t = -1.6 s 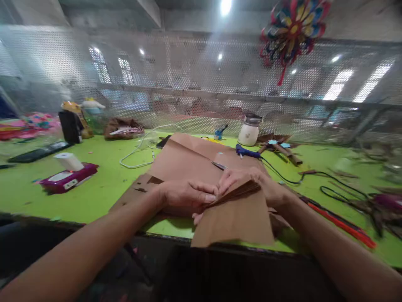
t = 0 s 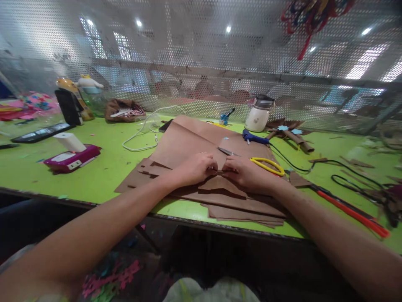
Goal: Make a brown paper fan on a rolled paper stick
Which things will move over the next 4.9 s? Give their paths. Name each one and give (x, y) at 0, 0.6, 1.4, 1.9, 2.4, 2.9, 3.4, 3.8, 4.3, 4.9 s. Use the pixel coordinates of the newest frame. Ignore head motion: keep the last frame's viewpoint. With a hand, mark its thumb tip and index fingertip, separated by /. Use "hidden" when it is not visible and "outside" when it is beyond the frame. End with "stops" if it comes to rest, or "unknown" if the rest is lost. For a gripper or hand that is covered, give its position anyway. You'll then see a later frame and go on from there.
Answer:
small pleated brown paper sheet: (220, 184) (220, 181) (220, 182) (221, 180) (220, 185) (218, 182) (222, 180) (224, 163) (237, 169) (232, 172)
left hand: (217, 172)/(216, 174) (213, 172)/(214, 175) (214, 172)/(213, 176) (206, 176)/(214, 179) (213, 176)/(208, 178) (210, 174)/(207, 178) (211, 169)/(210, 172) (221, 167)/(217, 167) (215, 168)/(212, 167) (209, 168)/(212, 169)
right hand: (225, 174)/(225, 176) (234, 175)/(230, 179) (232, 176)/(230, 179) (235, 179)/(232, 182) (233, 178)/(232, 180) (234, 181)/(230, 182) (240, 166)/(228, 162) (233, 166)/(223, 158) (242, 147)/(229, 145) (240, 146)/(229, 146)

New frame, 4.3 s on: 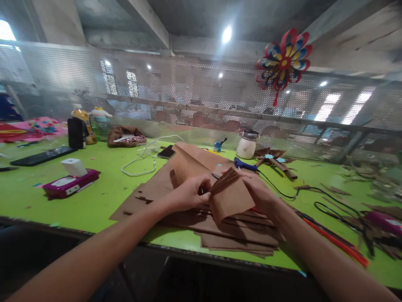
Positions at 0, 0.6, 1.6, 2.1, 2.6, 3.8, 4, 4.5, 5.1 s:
small pleated brown paper sheet: (230, 195) (225, 199) (220, 204) (216, 205) (218, 202) (222, 199) (223, 196) (222, 195) (222, 187)
left hand: (211, 194)/(208, 193) (205, 195)/(208, 196) (221, 197)/(228, 190) (215, 198)/(217, 200) (217, 196)/(219, 199) (218, 189)/(214, 202) (219, 190)/(216, 198) (217, 186)/(213, 196) (216, 186)/(216, 191)
right hand: (233, 176)/(223, 173) (231, 175)/(222, 175) (223, 191)/(221, 190) (218, 195)/(218, 192) (220, 193)/(219, 190) (230, 176)/(229, 185) (230, 175)/(229, 184) (234, 173)/(230, 182) (239, 173)/(228, 169)

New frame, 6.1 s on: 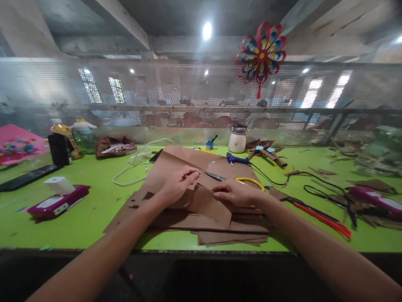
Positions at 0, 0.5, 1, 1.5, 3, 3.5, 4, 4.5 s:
left hand: (199, 177)/(202, 178) (208, 197)/(205, 199) (208, 198)/(209, 198) (207, 199)/(209, 200) (202, 200)/(203, 205) (205, 191)/(201, 202) (205, 194)/(204, 201) (207, 195)/(209, 198)
right hand: (215, 198)/(209, 201) (211, 198)/(210, 201) (213, 199)/(214, 202) (216, 201)/(215, 204) (223, 208)/(225, 208) (215, 209)/(214, 202) (215, 195)/(213, 193) (214, 192)/(213, 197)

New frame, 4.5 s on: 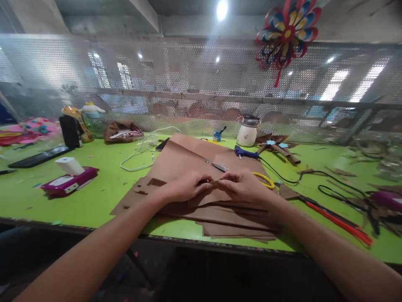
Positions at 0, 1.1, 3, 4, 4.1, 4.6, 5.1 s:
small pleated brown paper sheet: (214, 193) (213, 192) (218, 175) (214, 198) (212, 198) (209, 195) (212, 197)
right hand: (221, 184)/(219, 188) (220, 188)/(217, 193) (235, 170)/(226, 162) (216, 190)/(214, 194) stops

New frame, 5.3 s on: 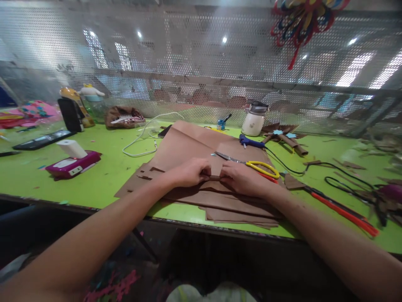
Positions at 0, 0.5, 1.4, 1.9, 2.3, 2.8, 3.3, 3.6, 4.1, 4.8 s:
small pleated brown paper sheet: (214, 184) (214, 183) (214, 183) (211, 179) (209, 182) (212, 176) (216, 172) (217, 174) (216, 175) (221, 172)
left hand: (207, 178)/(208, 178) (198, 177)/(203, 179) (195, 179)/(203, 181) (210, 165)/(201, 177) (213, 172)/(206, 180) (216, 170)/(214, 176) (218, 171)/(223, 169) (219, 172)/(220, 172) (219, 173)/(215, 179) (222, 172)/(221, 176)
right hand: (223, 179)/(222, 182) (230, 181)/(228, 184) (232, 187)/(230, 187) (229, 179)/(226, 179) (226, 184)/(223, 181) (225, 171)/(218, 157) (224, 162)/(225, 167) (225, 161)/(225, 167) (225, 162)/(225, 168) (230, 159)/(231, 162)

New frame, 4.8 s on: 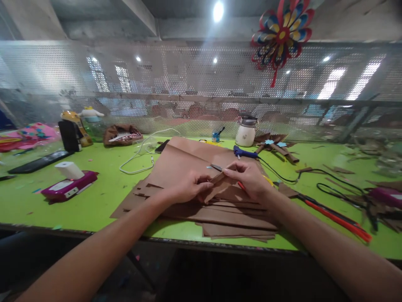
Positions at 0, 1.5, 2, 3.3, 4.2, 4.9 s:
small pleated brown paper sheet: (217, 186) (218, 181) (220, 175) (212, 196) stops
left hand: (217, 186)/(217, 190) (216, 181)/(218, 185) (215, 179)/(216, 184) (211, 189)/(211, 188) stops
right hand: (225, 173)/(226, 175) (228, 166)/(226, 171) (238, 158)/(232, 158) (214, 189)/(214, 192) (220, 192)/(217, 194) (220, 193)/(221, 195)

